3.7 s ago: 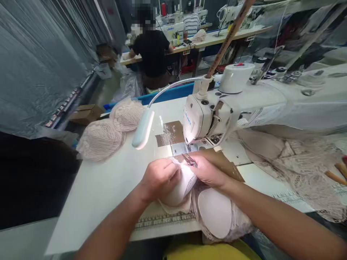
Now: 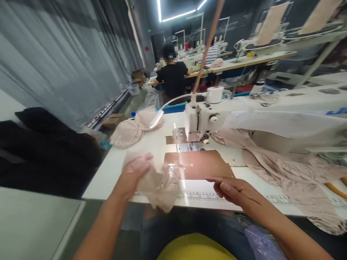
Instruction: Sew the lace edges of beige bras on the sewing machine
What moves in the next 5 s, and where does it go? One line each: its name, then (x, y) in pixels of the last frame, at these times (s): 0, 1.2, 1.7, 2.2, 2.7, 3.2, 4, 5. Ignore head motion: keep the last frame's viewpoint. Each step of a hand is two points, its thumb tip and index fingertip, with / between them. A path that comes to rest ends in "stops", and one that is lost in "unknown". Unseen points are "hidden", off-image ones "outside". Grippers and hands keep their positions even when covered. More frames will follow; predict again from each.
black thread snips: (216, 183) (229, 171) (240, 175) stops
beige lace bra cup piece: (152, 182) (129, 189) (192, 207) (215, 181) (185, 195) (184, 222) (185, 206) (180, 183)
beige lace bra cup piece: hidden (162, 168) (174, 177) (127, 164) (130, 163) stops
left hand: (148, 165)/(150, 158) (138, 168)/(144, 168) (172, 179)/(175, 170) (146, 172)/(144, 155) (156, 187)/(160, 189) (181, 220)/(186, 193) (180, 202)/(178, 193) (181, 203)/(177, 204)
right hand: (220, 183)/(206, 182) (214, 177)/(211, 171) (201, 203)/(195, 193) (201, 206)/(202, 212) (209, 194)/(207, 196) (186, 225)/(188, 225) (188, 204)/(195, 208) (196, 174)/(195, 178)

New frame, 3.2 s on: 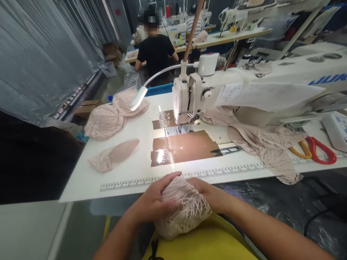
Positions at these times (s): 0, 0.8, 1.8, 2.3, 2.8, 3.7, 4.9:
beige lace bra cup piece: (182, 207) (181, 190) (174, 169) (174, 190) (174, 185) (178, 173) (170, 146)
left hand: (179, 206)/(180, 177) (176, 187)/(172, 179) (177, 189)/(173, 190) (169, 193)/(169, 172) (169, 185)/(169, 181) (179, 162)/(175, 168) (180, 138)/(185, 136)
right hand: (185, 211)/(186, 209) (184, 189)/(191, 190) (191, 158)/(189, 162) (176, 187)/(179, 189) (173, 178)/(177, 184) (179, 158)/(184, 164) (188, 140)/(182, 140)

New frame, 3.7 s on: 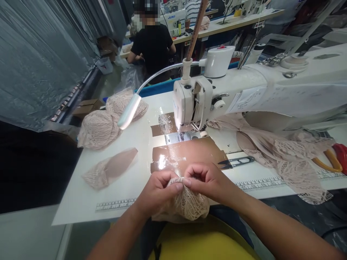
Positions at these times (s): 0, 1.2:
beige lace bra cup piece: (182, 200) (171, 157)
left hand: (183, 185)/(177, 190) (183, 147)/(188, 145)
right hand: (182, 182)/(188, 187) (192, 149)/(185, 149)

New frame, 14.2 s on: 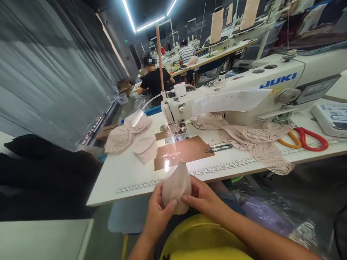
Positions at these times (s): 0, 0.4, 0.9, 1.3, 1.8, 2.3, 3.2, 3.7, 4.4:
beige lace bra cup piece: (145, 149) (145, 149) (145, 148) (133, 157) stops
beige lace bra cup piece: (176, 188) (181, 181) (216, 210) (203, 201) (188, 192) (185, 189) (168, 177) (172, 169) (179, 170)
left hand: (173, 199)/(167, 182) (184, 192)/(183, 186) (157, 158)/(154, 150) (141, 172)/(136, 158) (163, 198)/(165, 204) (180, 188)/(180, 168) (143, 175)/(157, 170) (152, 184)/(150, 184) (177, 169)/(179, 171)
right hand: (183, 198)/(174, 180) (191, 182)/(182, 171) (214, 182)/(212, 189) unknown

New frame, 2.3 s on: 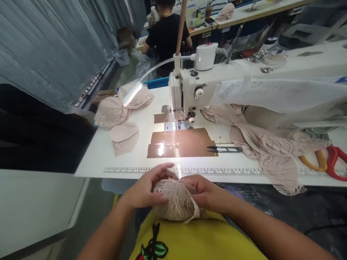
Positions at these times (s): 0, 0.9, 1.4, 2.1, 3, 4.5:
beige lace bra cup piece: (176, 200) (158, 178) (164, 173) (172, 170) (170, 174) hidden
left hand: (169, 198)/(175, 167) (129, 169)/(147, 164) (138, 177)/(136, 178) (171, 170)/(172, 169) (166, 159)/(167, 168) (153, 130)/(151, 135)
right hand: (187, 205)/(185, 205) (168, 165)/(169, 171) (171, 167)/(175, 167) (177, 159)/(182, 166) (179, 151)/(180, 163) (196, 138)/(192, 139)

